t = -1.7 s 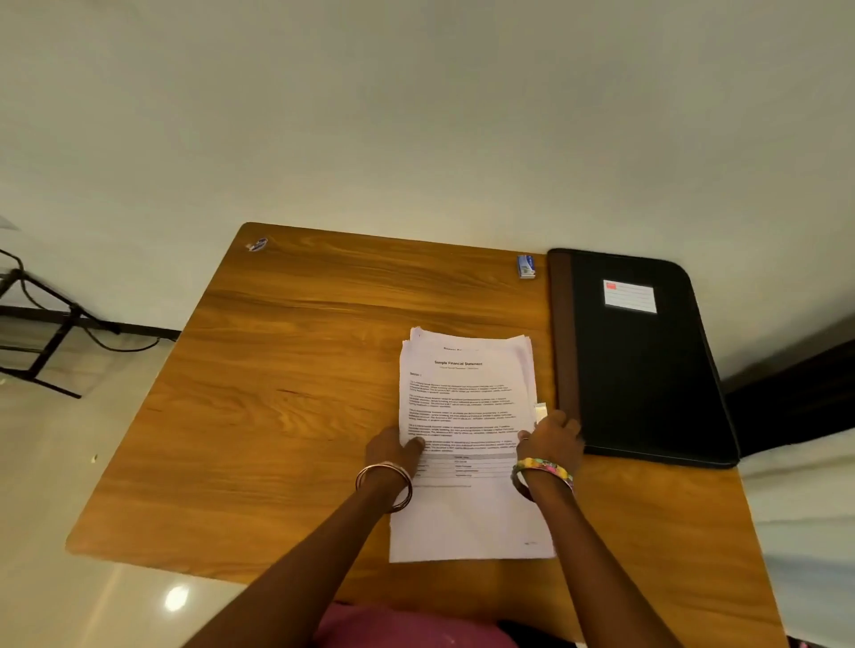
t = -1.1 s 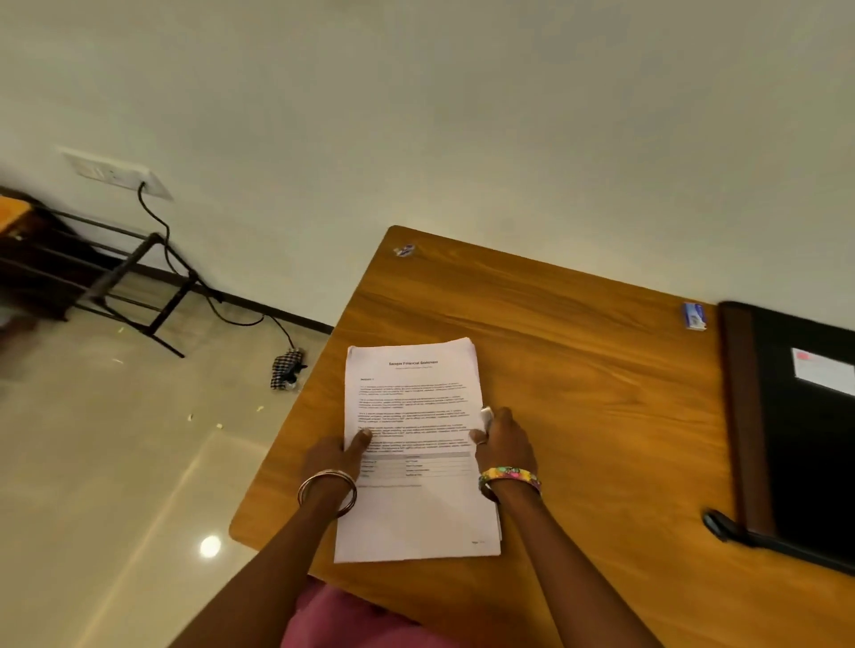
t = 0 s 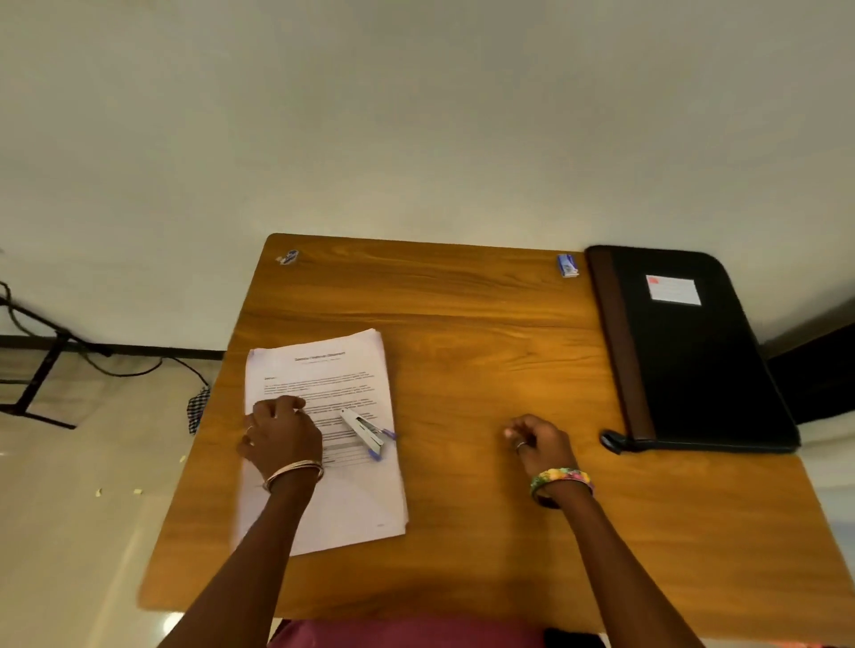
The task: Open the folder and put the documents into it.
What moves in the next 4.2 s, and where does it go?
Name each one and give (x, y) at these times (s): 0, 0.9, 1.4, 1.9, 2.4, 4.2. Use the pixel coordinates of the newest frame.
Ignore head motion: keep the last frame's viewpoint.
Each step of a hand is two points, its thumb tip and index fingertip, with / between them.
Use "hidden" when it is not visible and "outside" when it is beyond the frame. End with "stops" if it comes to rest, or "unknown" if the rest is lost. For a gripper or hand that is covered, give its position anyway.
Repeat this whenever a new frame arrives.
black zip folder with brown spine: (688, 347) (670, 352) (673, 375) (530, 433) (526, 439) (520, 422)
left hand: (300, 421)/(295, 411) (666, 392)/(629, 397) (664, 416)/(638, 403) (480, 461)/(448, 425) (435, 424)/(438, 418) (442, 324)/(431, 313)
right hand: (507, 432)/(506, 431) (742, 402)/(795, 412) (784, 375)/(786, 399) (611, 417)/(622, 447) (590, 413)/(598, 416) (443, 295)/(455, 295)

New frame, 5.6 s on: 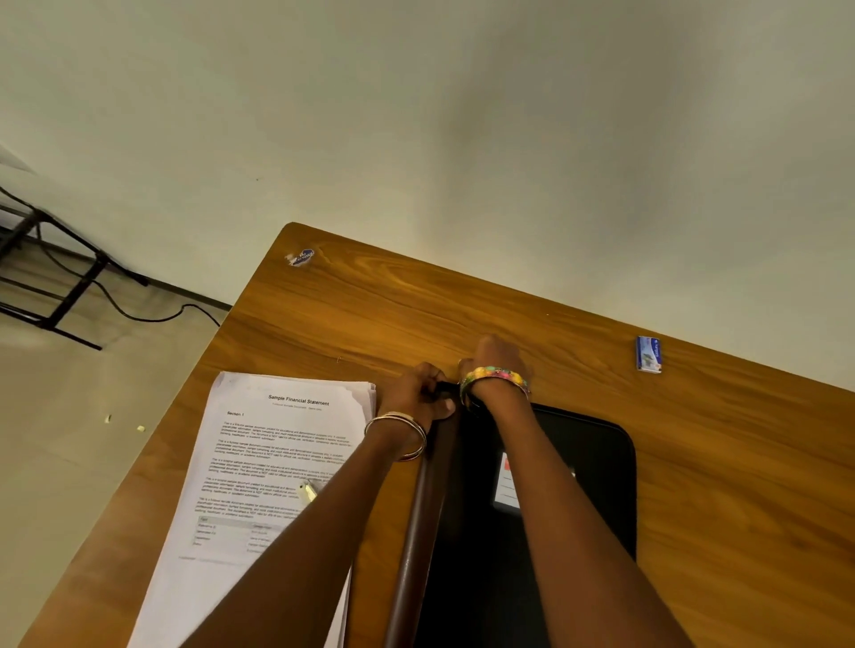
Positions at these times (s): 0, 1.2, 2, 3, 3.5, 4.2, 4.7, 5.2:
black zip folder with brown spine: (521, 534) (524, 547) (516, 540) (516, 546) (514, 557) (521, 580) (516, 586) (513, 592)
left hand: (448, 410)/(447, 387) (483, 397)/(468, 371) (541, 401)/(535, 378) (595, 405)/(594, 388) (613, 459)/(645, 452) (636, 495)/(669, 489) (629, 497)/(676, 495) (626, 621)/(656, 612)
right hand: (470, 385)/(472, 395) (557, 376)/(569, 392) (607, 385)/(608, 397) (657, 461)/(641, 441) (637, 503)/(634, 485) (650, 603)/(644, 564) outside/(648, 631) outside

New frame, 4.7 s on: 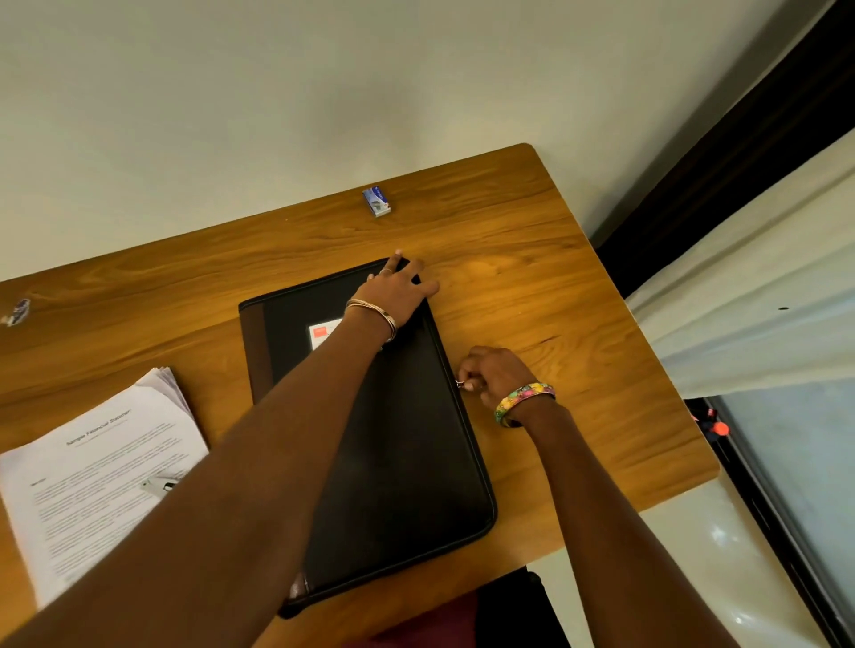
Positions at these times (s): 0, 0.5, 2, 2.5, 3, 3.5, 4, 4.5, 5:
black zip folder with brown spine: (365, 421) (365, 423) (376, 405) (381, 408) (385, 408) (394, 405) (393, 392) (437, 380) (355, 472)
left hand: (402, 306)/(431, 283) (441, 383)/(460, 365) (399, 560)/(365, 495) (326, 566)/(304, 524) (318, 598)/(326, 548) (323, 586)/(340, 542) (340, 531)/(325, 502) (364, 495)/(366, 463) (70, 489)/(176, 441)
right hand: (477, 383)/(463, 380) (478, 404)/(476, 384) (504, 506)/(513, 490) (444, 531)/(456, 525) (373, 586)/(381, 570) (360, 626)/(361, 607) (474, 419)/(509, 397) (530, 330)/(521, 374) (274, 456)/(255, 440)

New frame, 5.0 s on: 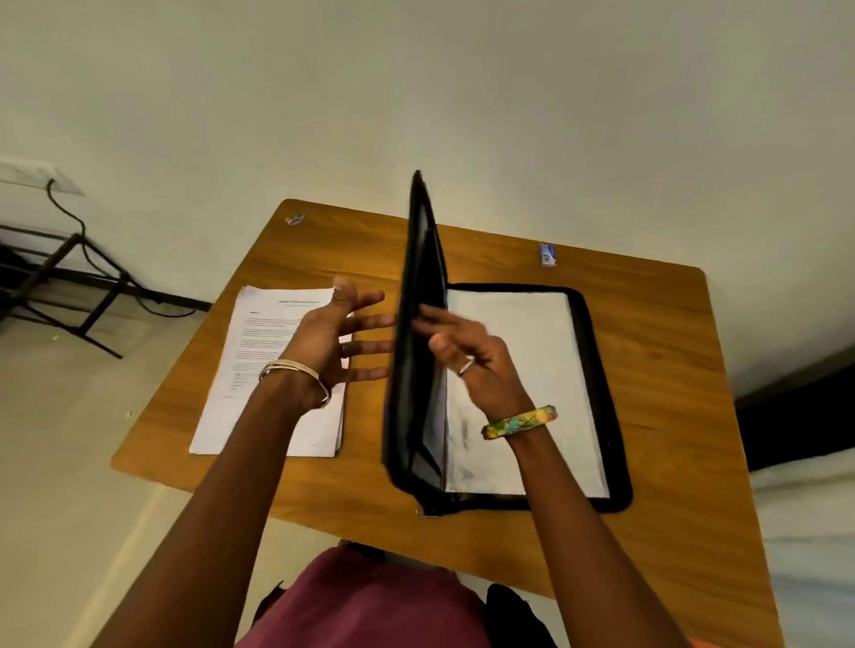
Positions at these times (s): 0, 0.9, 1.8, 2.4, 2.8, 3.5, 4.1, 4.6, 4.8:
stack of printed white papers: (267, 361) (267, 361) (286, 369) (282, 368) (213, 360) (335, 251) (390, 324) (386, 389) (384, 400)
small white and blue stapler: (323, 365) (323, 365) (323, 362) (343, 338) (335, 345) (315, 358) stops
black zip folder with brown spine: (461, 387) (513, 414) stops
left hand: (352, 274)/(387, 295) (378, 367)/(361, 354) (208, 370)/(203, 366) (241, 359)/(232, 353) (164, 353)/(154, 335) (272, 282)/(254, 262) (313, 366)/(315, 346) (319, 410)/(322, 404) (320, 428)/(322, 422)
right hand: (434, 332)/(420, 324) (509, 420)/(531, 403) (310, 365)/(339, 354) (327, 342)/(351, 345) (319, 345)/(352, 339) (393, 277)/(404, 257) (448, 377)/(463, 342) (447, 412)/(447, 399) (449, 413)/(445, 410)

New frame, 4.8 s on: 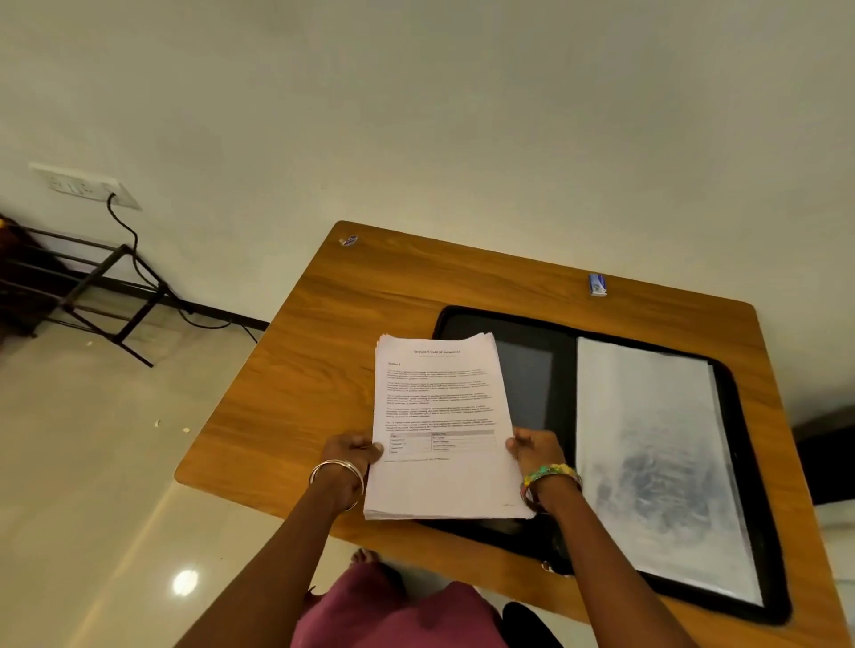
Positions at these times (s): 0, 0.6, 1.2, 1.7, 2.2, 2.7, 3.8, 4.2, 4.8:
stack of printed white papers: (444, 425) (440, 422) (421, 427) (421, 435) (432, 453) (470, 468) (340, 391) (373, 392) (390, 381)
left hand: (383, 450)/(384, 445) (380, 411)/(385, 419) (380, 393)/(376, 391) (384, 397)/(383, 397) (398, 411)/(396, 408) (441, 418)/(443, 407) (307, 351)/(301, 353) (348, 352)/(346, 354) (371, 342)/(365, 345)
right hand: (509, 440)/(504, 437) (499, 435)/(500, 421) (480, 330)/(475, 353) (487, 331)/(488, 341) (513, 334)/(523, 348) (439, 315)/(449, 335) (446, 385)/(498, 380) (466, 396)/(499, 377) (493, 381)/(495, 366)

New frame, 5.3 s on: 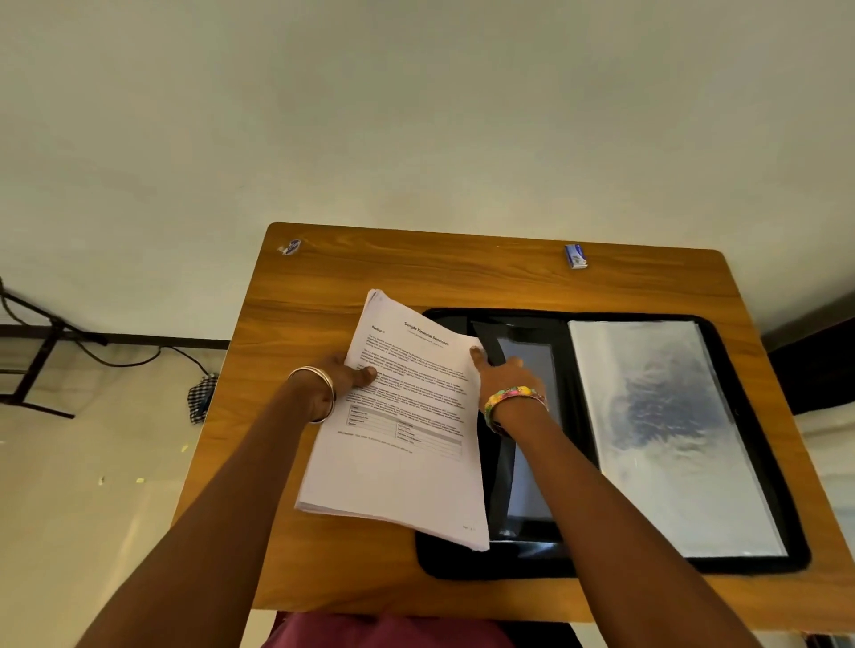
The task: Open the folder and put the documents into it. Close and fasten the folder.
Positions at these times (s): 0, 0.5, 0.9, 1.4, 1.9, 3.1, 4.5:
stack of printed white papers: (405, 421) (394, 415) (411, 398) (431, 419) (464, 419) (453, 424) hidden
black zip folder with brown spine: (588, 436) (588, 433) (587, 430) (584, 437) (581, 433) (584, 433) (704, 422)
left hand: (381, 372)/(369, 367) (376, 367)/(366, 362) (388, 356)/(383, 353) (408, 386)/(402, 382) (462, 386)/(460, 384) (431, 432)/(420, 388) (656, 424)/(655, 419)
right hand: (471, 378)/(491, 350) (470, 385)/(473, 354) (481, 368)/(487, 418) (468, 416)/(485, 381) (482, 415)/(494, 362) (519, 431)/(554, 398) (811, 376)/(794, 363)

